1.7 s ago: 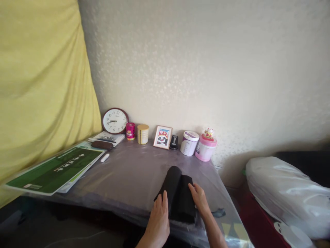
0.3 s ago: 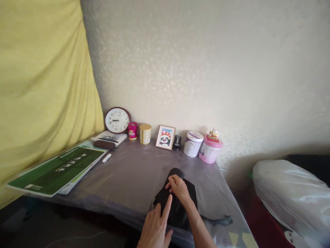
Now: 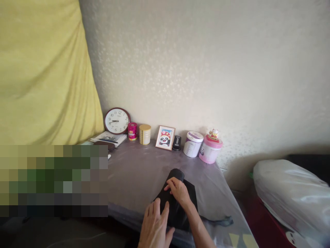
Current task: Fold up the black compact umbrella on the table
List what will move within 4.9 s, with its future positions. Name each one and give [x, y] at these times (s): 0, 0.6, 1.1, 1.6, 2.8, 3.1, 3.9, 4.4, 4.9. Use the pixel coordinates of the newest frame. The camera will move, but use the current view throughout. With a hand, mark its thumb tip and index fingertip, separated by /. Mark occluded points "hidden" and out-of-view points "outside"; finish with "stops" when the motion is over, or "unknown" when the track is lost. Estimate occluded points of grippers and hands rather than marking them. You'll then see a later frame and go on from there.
left hand: [168, 228]/[169, 201] [162, 224]/[169, 198] [163, 231]/[168, 198] [162, 231]/[168, 196] [160, 231]/[164, 196] [160, 230]/[162, 194] [163, 222]/[161, 203] [163, 222]/[165, 198] [160, 223]/[164, 196]
right hand: [169, 181]/[167, 186] [170, 185]/[165, 186] [170, 183]/[166, 182] [200, 189]/[196, 190] [171, 182]/[172, 177] [167, 182]/[166, 183] [166, 184]/[164, 189] [164, 190]/[160, 192] [173, 171]/[170, 171]

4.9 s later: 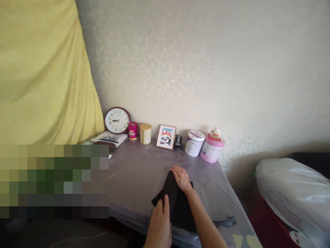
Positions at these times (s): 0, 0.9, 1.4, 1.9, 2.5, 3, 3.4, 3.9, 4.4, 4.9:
left hand: [162, 224]/[166, 197] [161, 231]/[165, 197] [160, 232]/[165, 197] [160, 232]/[165, 198] [161, 230]/[164, 194] [159, 230]/[163, 200] [159, 230]/[163, 200] [160, 227]/[162, 200] stops
right hand: [174, 171]/[171, 171] [192, 188]/[192, 187] [179, 182]/[180, 177] unknown

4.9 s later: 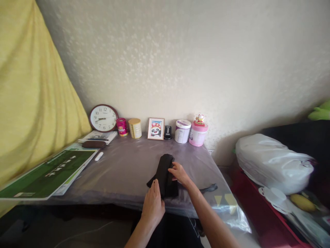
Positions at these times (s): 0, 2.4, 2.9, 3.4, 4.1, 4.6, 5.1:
black compact umbrella: [165, 176] [172, 170] [177, 173] [177, 174] [177, 174] [176, 176] [175, 177]
right hand: [168, 170]/[169, 163] [176, 161]/[175, 159] unknown

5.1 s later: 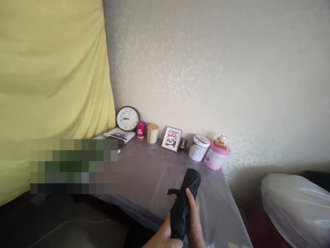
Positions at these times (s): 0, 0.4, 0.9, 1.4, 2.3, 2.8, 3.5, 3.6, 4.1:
black compact umbrella: [185, 203] [183, 203] [182, 201] [178, 195] [178, 194] [177, 196] [172, 197] stops
left hand: [180, 245]/[178, 203] [180, 241]/[175, 200] [176, 238]/[171, 195] [170, 217]/[172, 191] [169, 216]/[176, 200] [168, 220]/[168, 195] [158, 227]/[162, 198] [157, 227]/[162, 196] [152, 225]/[164, 197]
right hand: [188, 191]/[184, 191] [187, 191]/[182, 192] [183, 191]/[180, 190] [180, 193]/[186, 186] [182, 199]/[181, 199] [181, 190]/[179, 189] [173, 190]/[168, 182] [173, 191]/[168, 183] [194, 202]/[190, 197]

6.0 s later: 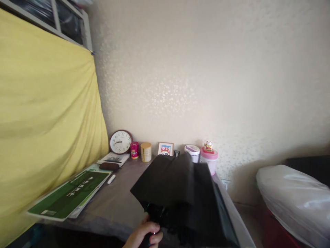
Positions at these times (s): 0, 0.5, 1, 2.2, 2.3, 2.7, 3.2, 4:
black compact umbrella: [180, 196] [176, 201] [184, 208] [190, 216] stops
left hand: [159, 227]/[157, 224] [167, 228]/[166, 225] [172, 238]/[174, 214] [169, 247]/[176, 216] [170, 243]/[178, 219] [171, 246]/[177, 223] [179, 240]/[182, 216] [175, 236]/[181, 218]

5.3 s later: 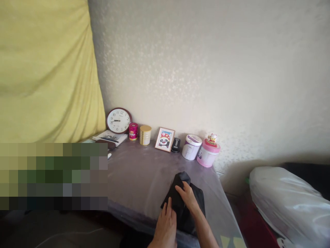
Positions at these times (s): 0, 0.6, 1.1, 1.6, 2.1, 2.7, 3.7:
left hand: [172, 241]/[174, 209] [179, 231]/[177, 206] [172, 227]/[175, 209] [172, 234]/[177, 203] [169, 225]/[176, 202] [165, 237]/[173, 200] [167, 239]/[172, 201]
right hand: [176, 185]/[176, 184] [172, 186]/[169, 191] [171, 191]/[166, 192] [171, 192]/[166, 192] [179, 176]/[175, 176] [205, 197]/[202, 198] [180, 177]/[179, 177]

